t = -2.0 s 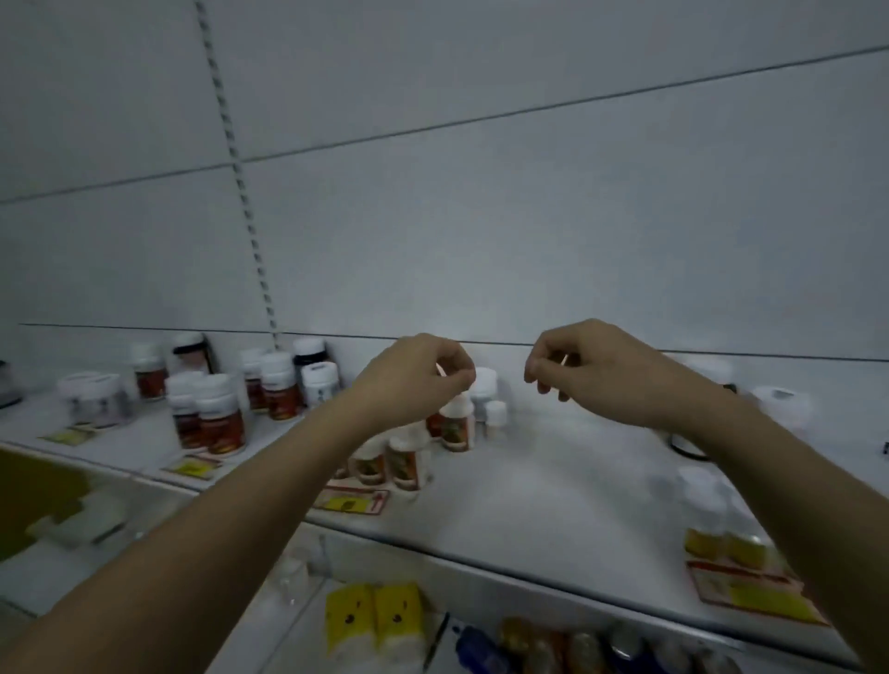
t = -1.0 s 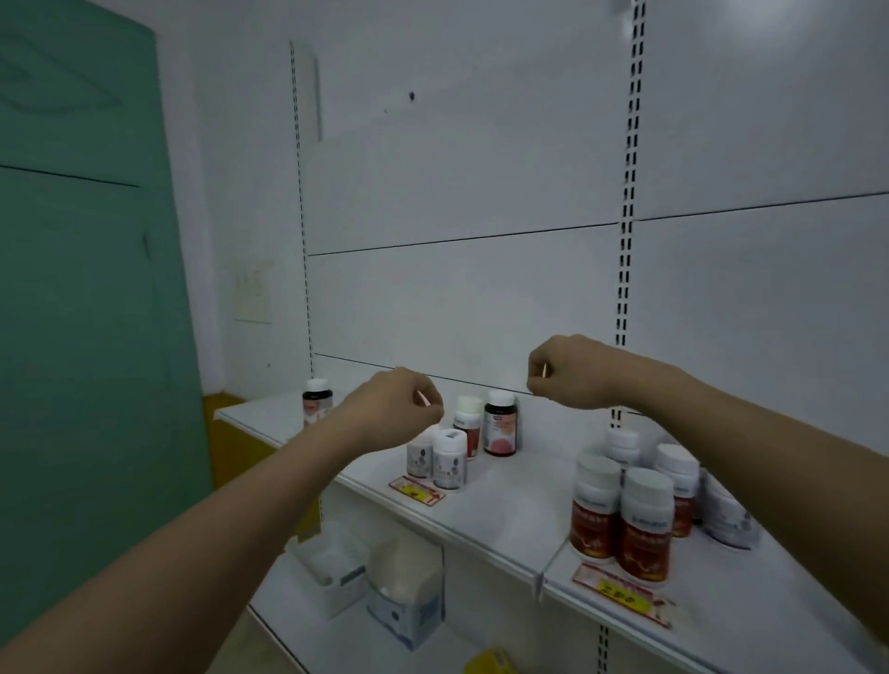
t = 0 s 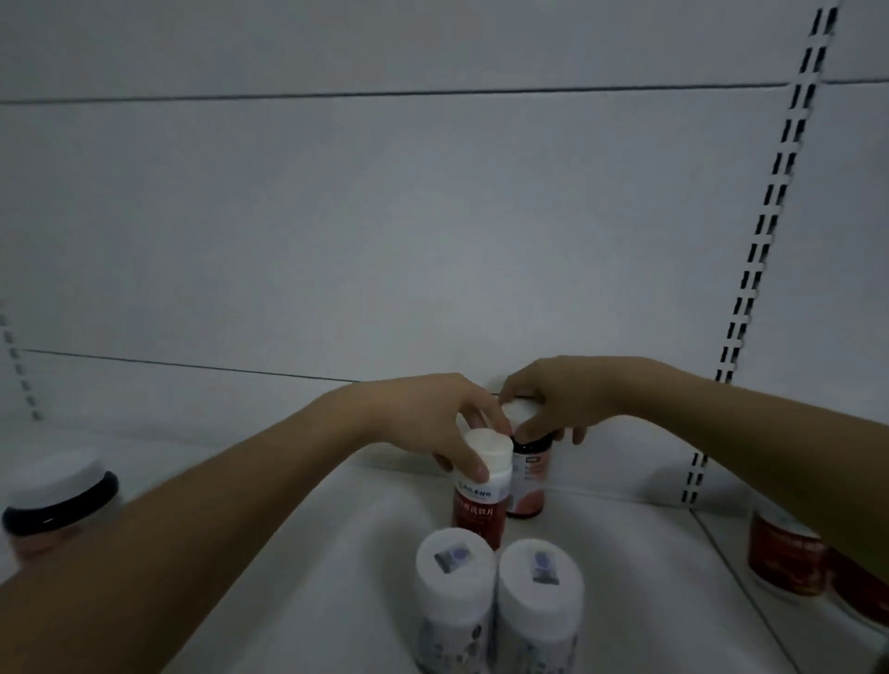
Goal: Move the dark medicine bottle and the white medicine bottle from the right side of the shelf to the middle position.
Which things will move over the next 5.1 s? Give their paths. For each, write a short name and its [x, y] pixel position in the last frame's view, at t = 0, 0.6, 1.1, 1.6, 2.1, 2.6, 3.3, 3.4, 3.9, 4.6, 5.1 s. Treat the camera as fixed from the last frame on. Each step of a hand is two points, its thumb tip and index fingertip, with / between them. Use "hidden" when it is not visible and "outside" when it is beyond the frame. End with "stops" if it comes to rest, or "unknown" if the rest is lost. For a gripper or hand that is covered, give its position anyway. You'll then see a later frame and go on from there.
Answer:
red-label bottle with cream cap: [482, 489] [454, 461] [288, 429] outside outside outside outside outside outside outside outside
dark bottle with pink label: [528, 466] [522, 459] [466, 352] [420, 583] outside outside [125, 532] [118, 532] [108, 469] [132, 556] [136, 553]
left hand: [484, 473]/[511, 438] [463, 446]/[483, 402] [370, 303]/[364, 254] outside/[387, 555] outside/[230, 653] outside/[222, 640] [27, 571]/[93, 471] [11, 575]/[74, 491] outside outside outside
right hand: [517, 435]/[501, 405] [516, 427]/[504, 394] [491, 239]/[474, 196] [325, 371]/[487, 369] [138, 361]/[360, 420] [86, 410]/[394, 392] [111, 366]/[181, 391] [91, 373]/[172, 407] [49, 375]/[155, 358] [74, 487]/[189, 444] outside

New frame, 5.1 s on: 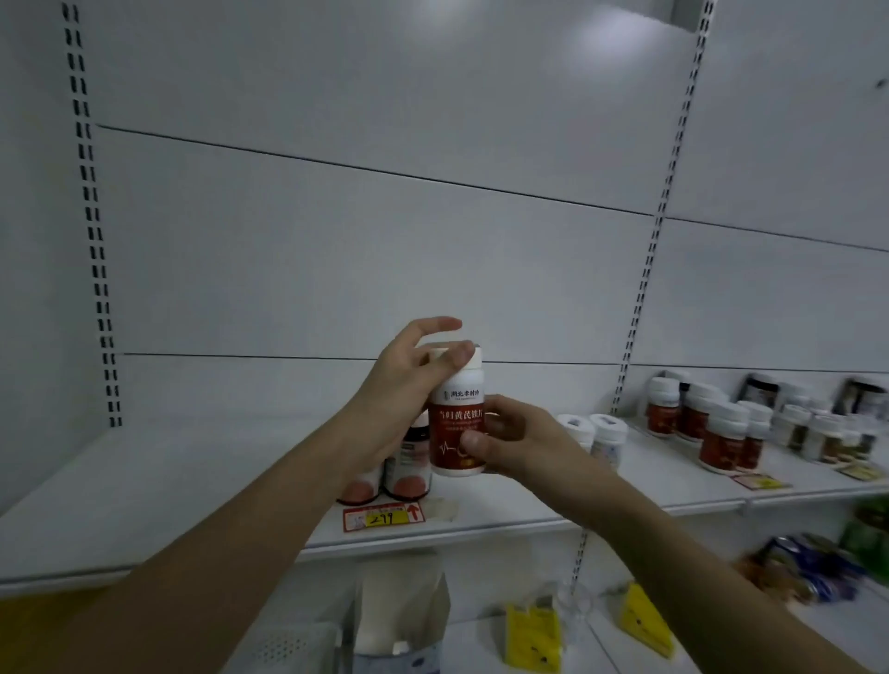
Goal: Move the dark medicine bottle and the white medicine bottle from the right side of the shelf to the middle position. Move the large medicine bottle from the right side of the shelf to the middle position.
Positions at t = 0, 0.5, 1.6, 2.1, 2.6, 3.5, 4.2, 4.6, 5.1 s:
red-label bottle with cream cap: [456, 413] [724, 473] [834, 428] [699, 384] [700, 405] stops
red-label bottle with white cap: [663, 406] [663, 406] [663, 406] [663, 406] [663, 406] [663, 406] [663, 387] [700, 318] [718, 306]
red-label bottle with white cap: [699, 413] [699, 413] [699, 413] [699, 413] [699, 413] [699, 413] [694, 399] [744, 335] [735, 371]
left hand: [471, 345]/[464, 322] [728, 540]/[699, 445] [842, 417]/[826, 384] [701, 375]/[684, 360] [703, 413]/[681, 396] [668, 402]/[667, 383] [682, 391]/[672, 375] [712, 302]/[694, 291] [736, 283]/[711, 276]
right hand: [460, 438]/[455, 410] [750, 509]/[712, 470] [884, 413]/[857, 395] [766, 432]/[754, 427] [754, 443]/[738, 439] [748, 419]/[740, 414] [696, 389]/[681, 380] [744, 307]/[737, 308] [728, 342]/[727, 341]

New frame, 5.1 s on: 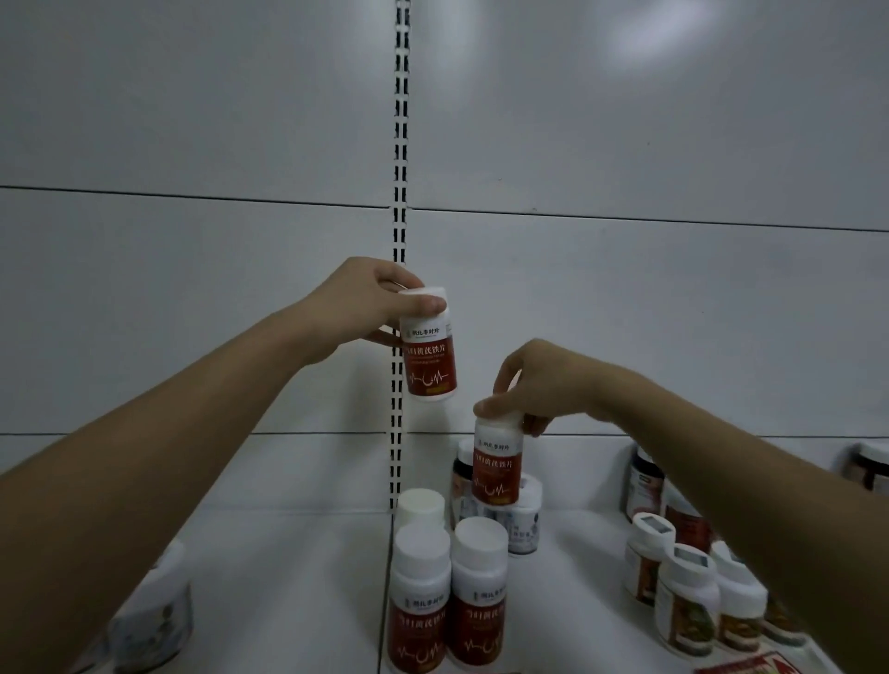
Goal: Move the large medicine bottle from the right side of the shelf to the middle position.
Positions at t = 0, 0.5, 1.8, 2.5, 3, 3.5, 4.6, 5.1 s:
red-label bottle with white cap: [428, 345] [416, 370] [417, 475] [413, 492] stops
red-label bottle with white cap: [497, 457] [471, 507] stops
dark bottle with pink label: [464, 484] [464, 484] [464, 484] [476, 469] [476, 474] [478, 425] [203, 347] outside
white bottle with pale label: [522, 517] [522, 517] [522, 517] [519, 510] [517, 507] [538, 427] [305, 402] [121, 475]
left hand: [440, 303]/[428, 294] [433, 333]/[421, 318] [439, 467]/[429, 470] [479, 455]/[472, 421] [483, 468]/[480, 436] [490, 406]/[477, 380] [203, 287]/[209, 285] outside/[5, 337]
right hand: [476, 405]/[496, 402] [450, 514]/[461, 489] [524, 590]/[522, 564] [510, 478]/[530, 453] [508, 507]/[527, 483] [530, 424]/[551, 416] [293, 358]/[339, 362] [104, 461]/[151, 427]

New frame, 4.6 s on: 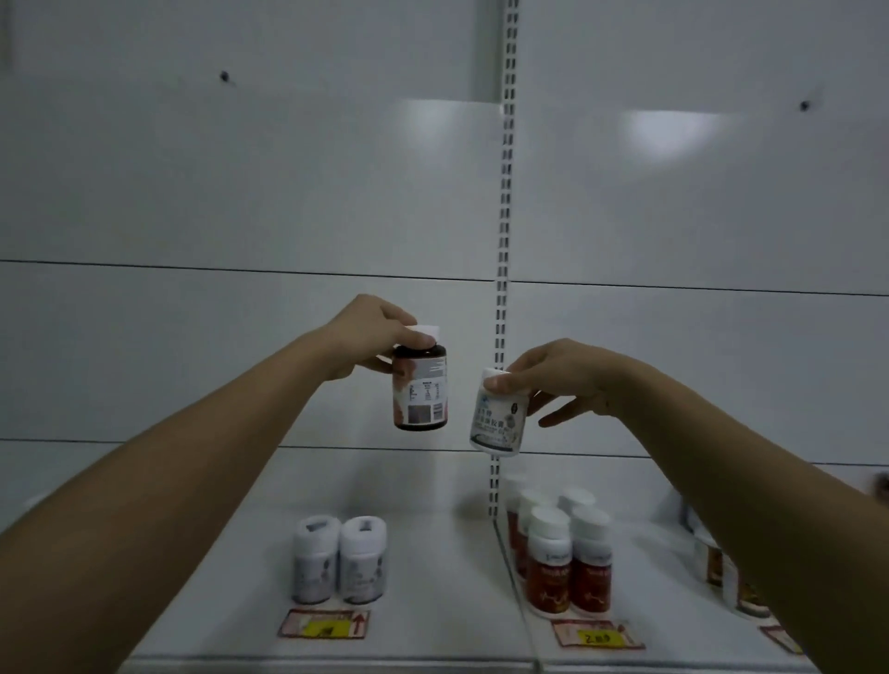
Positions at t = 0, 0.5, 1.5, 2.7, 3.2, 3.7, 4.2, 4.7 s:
dark bottle with pink label: [420, 379] [264, 418] [210, 431] [9, 558] [58, 410] [94, 476] [110, 487] [110, 487]
white bottle with pale label: [499, 413] [335, 469] [309, 526] stops
left hand: [428, 343]/[423, 342] [263, 389]/[266, 373] [211, 387]/[211, 376] outside/[11, 489] outside [29, 568]/[56, 541] stops
right hand: [491, 386]/[505, 390] [324, 458]/[342, 437] [198, 469]/[234, 437] outside/[56, 432] [31, 365]/[89, 349] [82, 449]/[90, 433] [98, 475]/[90, 474] [91, 464]/[93, 461]

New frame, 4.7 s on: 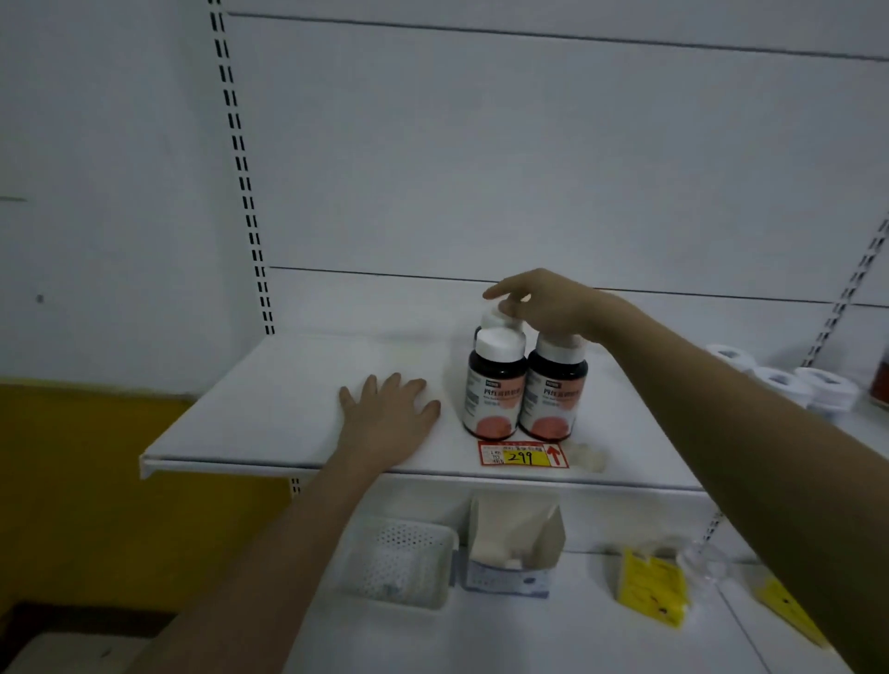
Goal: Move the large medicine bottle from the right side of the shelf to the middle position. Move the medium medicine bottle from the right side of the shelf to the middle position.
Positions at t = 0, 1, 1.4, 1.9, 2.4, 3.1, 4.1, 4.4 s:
left hand: [434, 399]/[420, 377] outside outside outside outside outside outside outside
right hand: [502, 300]/[482, 296] outside outside outside outside outside outside outside

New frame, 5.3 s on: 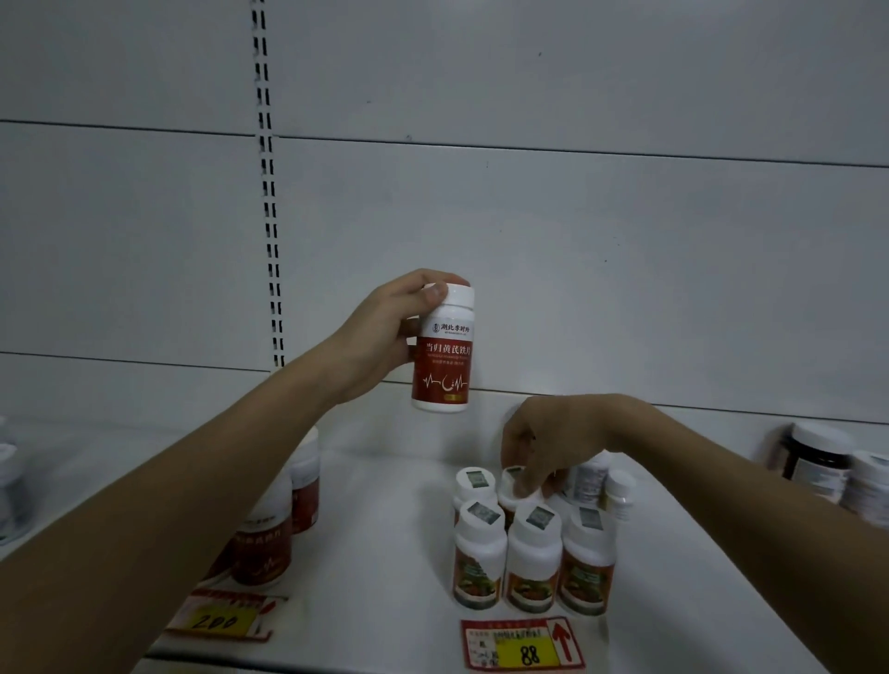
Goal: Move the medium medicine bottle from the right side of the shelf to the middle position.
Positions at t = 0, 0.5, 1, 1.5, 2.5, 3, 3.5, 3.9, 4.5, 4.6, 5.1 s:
red-label bottle with white cap: [443, 349] [425, 352] [424, 458] [262, 662] [288, 341] [323, 388] [306, 416] [312, 418] [302, 419] [301, 420] [318, 418]
left hand: [441, 292]/[465, 293] [414, 288]/[444, 282] [422, 564]/[409, 420] outside/[278, 557] [177, 464]/[209, 454] [237, 478]/[243, 461] [239, 477]/[244, 444] [236, 478]/[243, 446] [236, 478]/[243, 445] [237, 478]/[244, 444] [240, 478]/[246, 452]
right hand: [520, 492]/[509, 470] [431, 403]/[430, 376] [414, 532]/[420, 463] [295, 493]/[289, 463] [290, 280]/[298, 274] [337, 345]/[335, 336] [308, 400]/[305, 393] [316, 401]/[304, 396] [309, 405]/[296, 400] [308, 408]/[295, 401] [320, 382]/[299, 401]

